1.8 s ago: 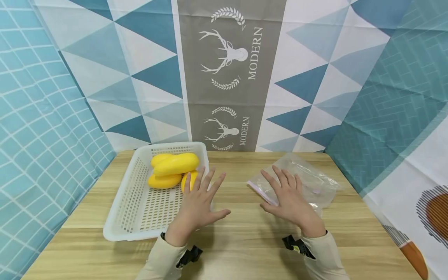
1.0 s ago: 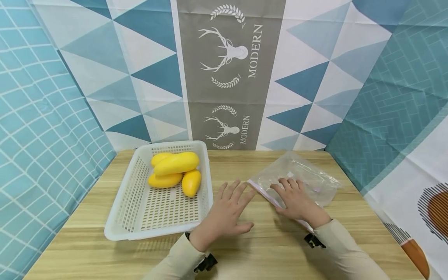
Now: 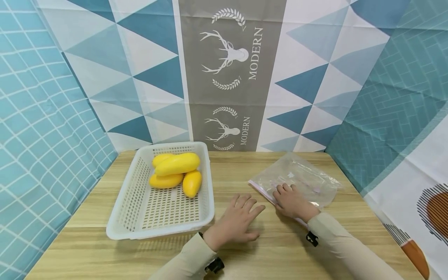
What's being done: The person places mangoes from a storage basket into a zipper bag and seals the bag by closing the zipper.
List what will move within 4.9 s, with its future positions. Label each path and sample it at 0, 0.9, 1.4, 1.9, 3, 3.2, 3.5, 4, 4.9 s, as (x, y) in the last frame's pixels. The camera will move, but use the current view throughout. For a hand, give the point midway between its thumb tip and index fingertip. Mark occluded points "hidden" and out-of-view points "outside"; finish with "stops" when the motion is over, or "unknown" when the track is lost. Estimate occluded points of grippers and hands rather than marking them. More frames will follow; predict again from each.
clear plastic zipper bag: (298, 182) (286, 177) (276, 178) (270, 181) (276, 193) (277, 194) stops
left hand: (259, 222) (259, 214) (262, 209) (264, 208) (258, 217) (257, 219) (251, 221) stops
right hand: (275, 203) (276, 194) (277, 194) (274, 196) (283, 184) (286, 181) (290, 178) (288, 179) (280, 178)

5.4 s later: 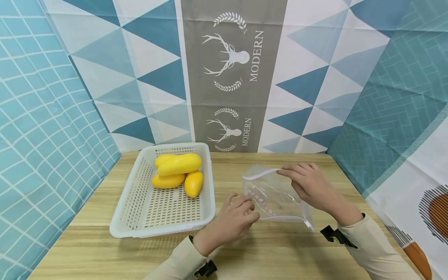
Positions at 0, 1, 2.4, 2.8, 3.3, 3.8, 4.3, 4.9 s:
clear plastic zipper bag: (276, 196) (272, 192) (261, 196) (261, 194) (260, 192) (260, 191) (261, 190) (263, 189)
left hand: (251, 221) (245, 219) (231, 224) (232, 221) (233, 211) (224, 190) (211, 169) (197, 155)
right hand: (281, 175) (288, 174) (269, 183) (270, 181) (270, 178) (271, 177) (272, 176) (275, 175)

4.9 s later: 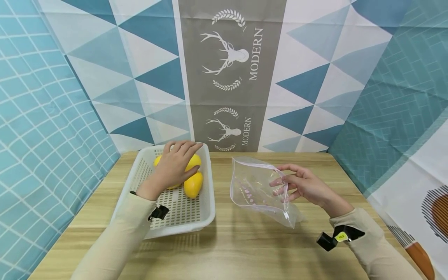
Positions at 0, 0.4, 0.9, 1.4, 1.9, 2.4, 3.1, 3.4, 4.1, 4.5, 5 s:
large yellow mango: (186, 163) (186, 163) (186, 163) (184, 164) (185, 165) (184, 163) (196, 152) (202, 150) (218, 150) (231, 161) (239, 176)
left hand: (196, 156) (187, 154) (179, 157) (174, 162) (176, 165) (175, 163) (185, 154) (190, 153) (202, 155) (216, 166) (227, 180)

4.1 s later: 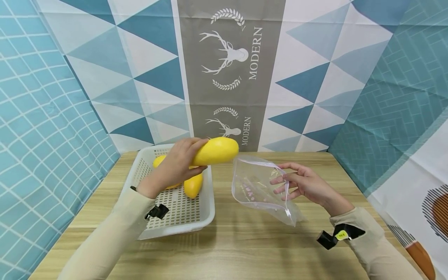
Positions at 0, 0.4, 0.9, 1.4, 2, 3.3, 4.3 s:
large yellow mango: (212, 152) (226, 163) (232, 176) (241, 185) (245, 192) (259, 203) (260, 203)
left hand: (202, 155) (215, 166) (226, 180) (236, 188) (240, 193) (244, 187) (222, 166)
right hand: (275, 174) (275, 174) (273, 174) (269, 176) (266, 176) (269, 172) (270, 173)

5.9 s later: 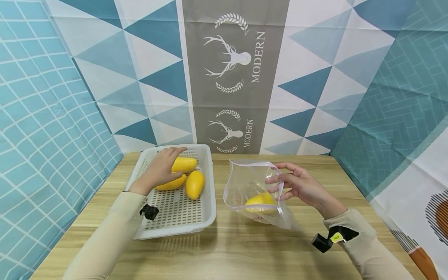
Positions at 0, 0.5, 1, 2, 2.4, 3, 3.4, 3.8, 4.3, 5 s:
orange-yellow mango: (171, 184) (171, 184) (171, 184) (176, 183) (175, 185) (179, 174) (182, 170) (187, 165) (201, 166) (218, 175)
left hand: (179, 161) (173, 167) (169, 175) (169, 185) (168, 186) (170, 176) (174, 172) (179, 168) (188, 169) (203, 176)

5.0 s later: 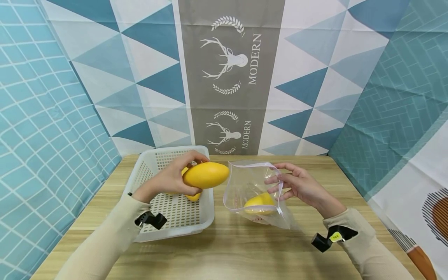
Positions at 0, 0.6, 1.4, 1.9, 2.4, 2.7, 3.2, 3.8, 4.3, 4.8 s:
orange-yellow mango: (206, 175) (220, 186) (238, 193) (244, 200) (243, 203) (251, 213) (251, 217) stops
left hand: (200, 177) (214, 189) (232, 196) (240, 201) (242, 205) (241, 201) (237, 194) (222, 178) (208, 168) (196, 164)

